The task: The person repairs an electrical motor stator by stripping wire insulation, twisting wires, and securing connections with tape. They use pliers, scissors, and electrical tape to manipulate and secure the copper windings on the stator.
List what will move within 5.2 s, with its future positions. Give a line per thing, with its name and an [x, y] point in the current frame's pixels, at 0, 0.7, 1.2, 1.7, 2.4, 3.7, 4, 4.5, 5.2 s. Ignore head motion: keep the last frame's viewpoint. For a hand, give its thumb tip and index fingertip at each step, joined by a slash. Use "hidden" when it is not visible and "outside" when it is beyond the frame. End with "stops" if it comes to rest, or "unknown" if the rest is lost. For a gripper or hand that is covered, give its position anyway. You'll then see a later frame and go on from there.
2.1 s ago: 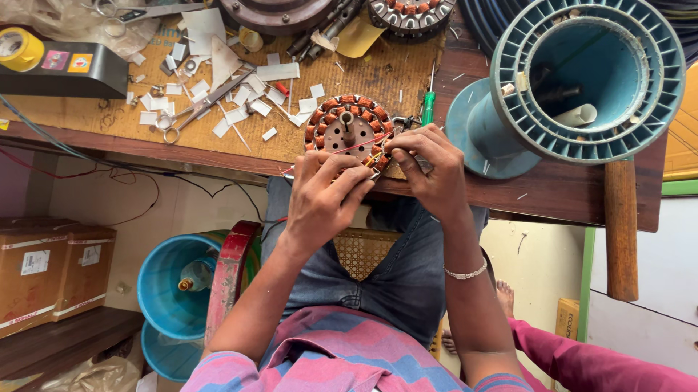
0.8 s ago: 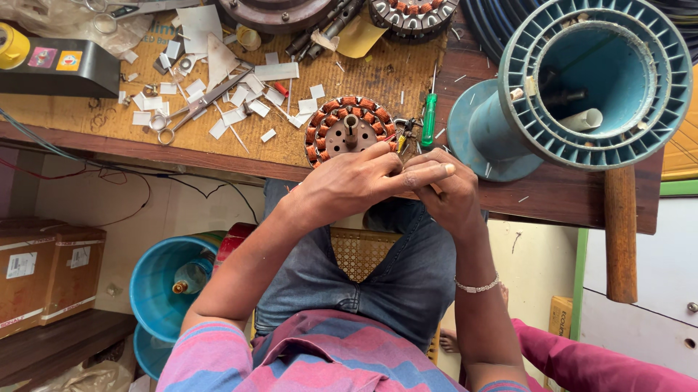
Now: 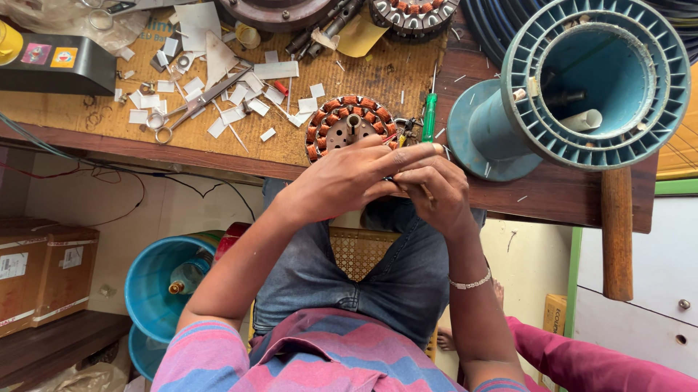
left hand: [399, 195]/[432, 140] [383, 177]/[387, 153] [385, 180]/[383, 167] [379, 182]/[378, 168] [377, 177]/[378, 168] [381, 180]/[379, 167] [383, 182]/[382, 169] [380, 177]/[383, 162] [379, 183]/[373, 173]
right hand: [395, 178]/[403, 176] [393, 177]/[400, 174] [393, 178]/[402, 176] [389, 180]/[398, 178] [386, 176]/[386, 173] [385, 176]/[395, 170] [387, 170]/[398, 165] [390, 167]/[401, 170] [390, 182]/[390, 173]

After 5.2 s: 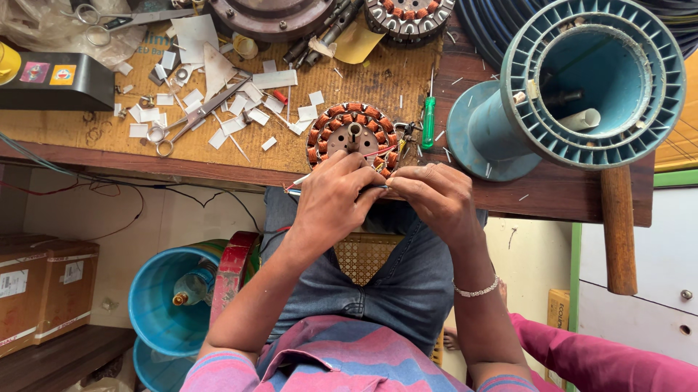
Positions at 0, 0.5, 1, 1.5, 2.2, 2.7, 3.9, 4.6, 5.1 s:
right hand: [394, 190]/[393, 182] [387, 181]/[399, 177] [386, 184]/[395, 179] [390, 193]/[391, 186] [391, 177]/[400, 177] [397, 195]/[397, 178] [397, 193]/[397, 174] [393, 187]/[400, 176] [398, 187]/[401, 165]

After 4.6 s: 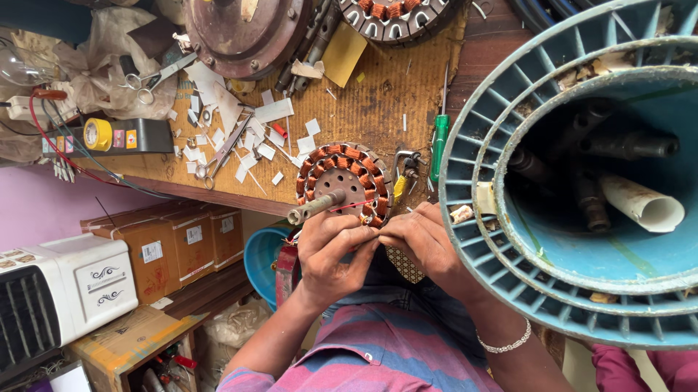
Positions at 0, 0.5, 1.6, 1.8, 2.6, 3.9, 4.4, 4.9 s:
right hand: [380, 240]/[386, 230] [377, 251]/[377, 226] [379, 236]/[384, 226] [383, 238]/[388, 230] [388, 248]/[385, 237] [380, 243]/[382, 231] [391, 253]/[373, 238] [394, 248]/[381, 233]

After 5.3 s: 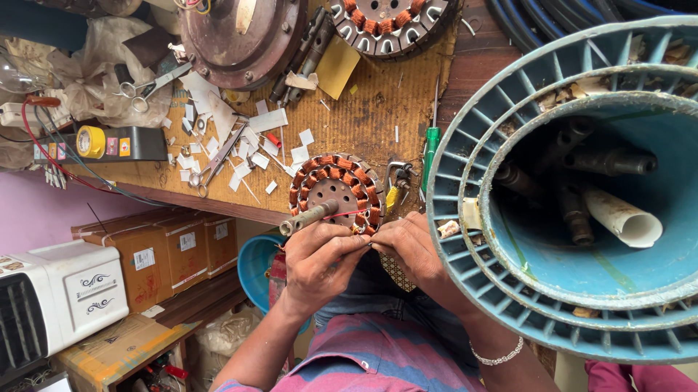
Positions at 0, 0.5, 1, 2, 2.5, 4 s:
steel scissors: [221, 157] [221, 157] [221, 157] hidden hidden [151, 119]
blue lead wire: [369, 241] [371, 240] hidden hidden hidden [353, 251]
left hand: [367, 244]/[363, 240] [365, 245]/[361, 237] [381, 251]/[375, 246] [379, 274]/[367, 268] [374, 265]/[365, 259] [170, 116]/[167, 121]
right hand: [374, 245]/[375, 236] [381, 245]/[381, 239] [423, 243]/[422, 245] [499, 292]/[498, 288] [434, 279]/[435, 276] [488, 287]/[487, 273]

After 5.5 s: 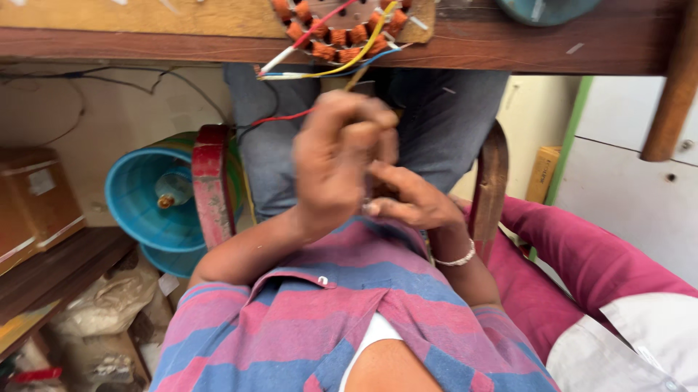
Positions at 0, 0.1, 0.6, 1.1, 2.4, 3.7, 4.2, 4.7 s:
steel scissors: [371, 191] [394, 193] [409, 99] [393, 86] [385, 93] hidden [122, 16] [122, 16]
blue lead wire: [378, 56] [378, 56] [402, 43] [391, 39] [394, 21] [383, 40] [372, 59] [372, 59]
left hand: [368, 128]/[380, 120] [416, 124]/[414, 95] [408, 49]/[406, 31] [399, 53]/[394, 39] [393, 39]/[391, 20] outside [312, 103]/[309, 93] [360, 150]/[359, 123]
right hand: [372, 208]/[364, 192] [380, 203]/[375, 190] [380, 164]/[397, 107] [378, 155]/[397, 106] [377, 178]/[393, 119] [403, 27]/[421, 30] [413, 17]/outside [411, 14]/outside

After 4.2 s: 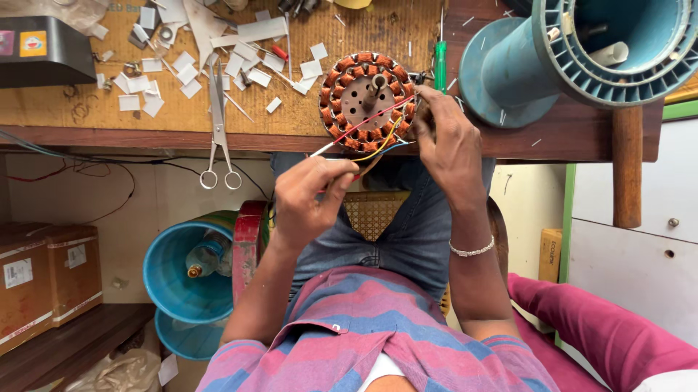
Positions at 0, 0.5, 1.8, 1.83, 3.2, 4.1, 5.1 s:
yellow-handled wire stripper pliers: [419, 103] [416, 102] [488, 154] [496, 158] [488, 146] [476, 97] [461, 115]
blue lead wire: [393, 147] [393, 147] hidden hidden hidden [424, 117] [415, 113]
left hand: [351, 172]/[350, 166] [380, 210]/[380, 189] [392, 140]/[397, 129] [389, 141]/[396, 128] [408, 137]/[423, 116] [416, 121]/[420, 111] [413, 116]/[410, 113]
right hand: [416, 121]/[420, 85] [415, 119]/[419, 85] [509, 165]/[490, 141] [512, 168]/[493, 148] [498, 145]/[480, 131] [479, 94]/[468, 92] [466, 108]/[454, 117]

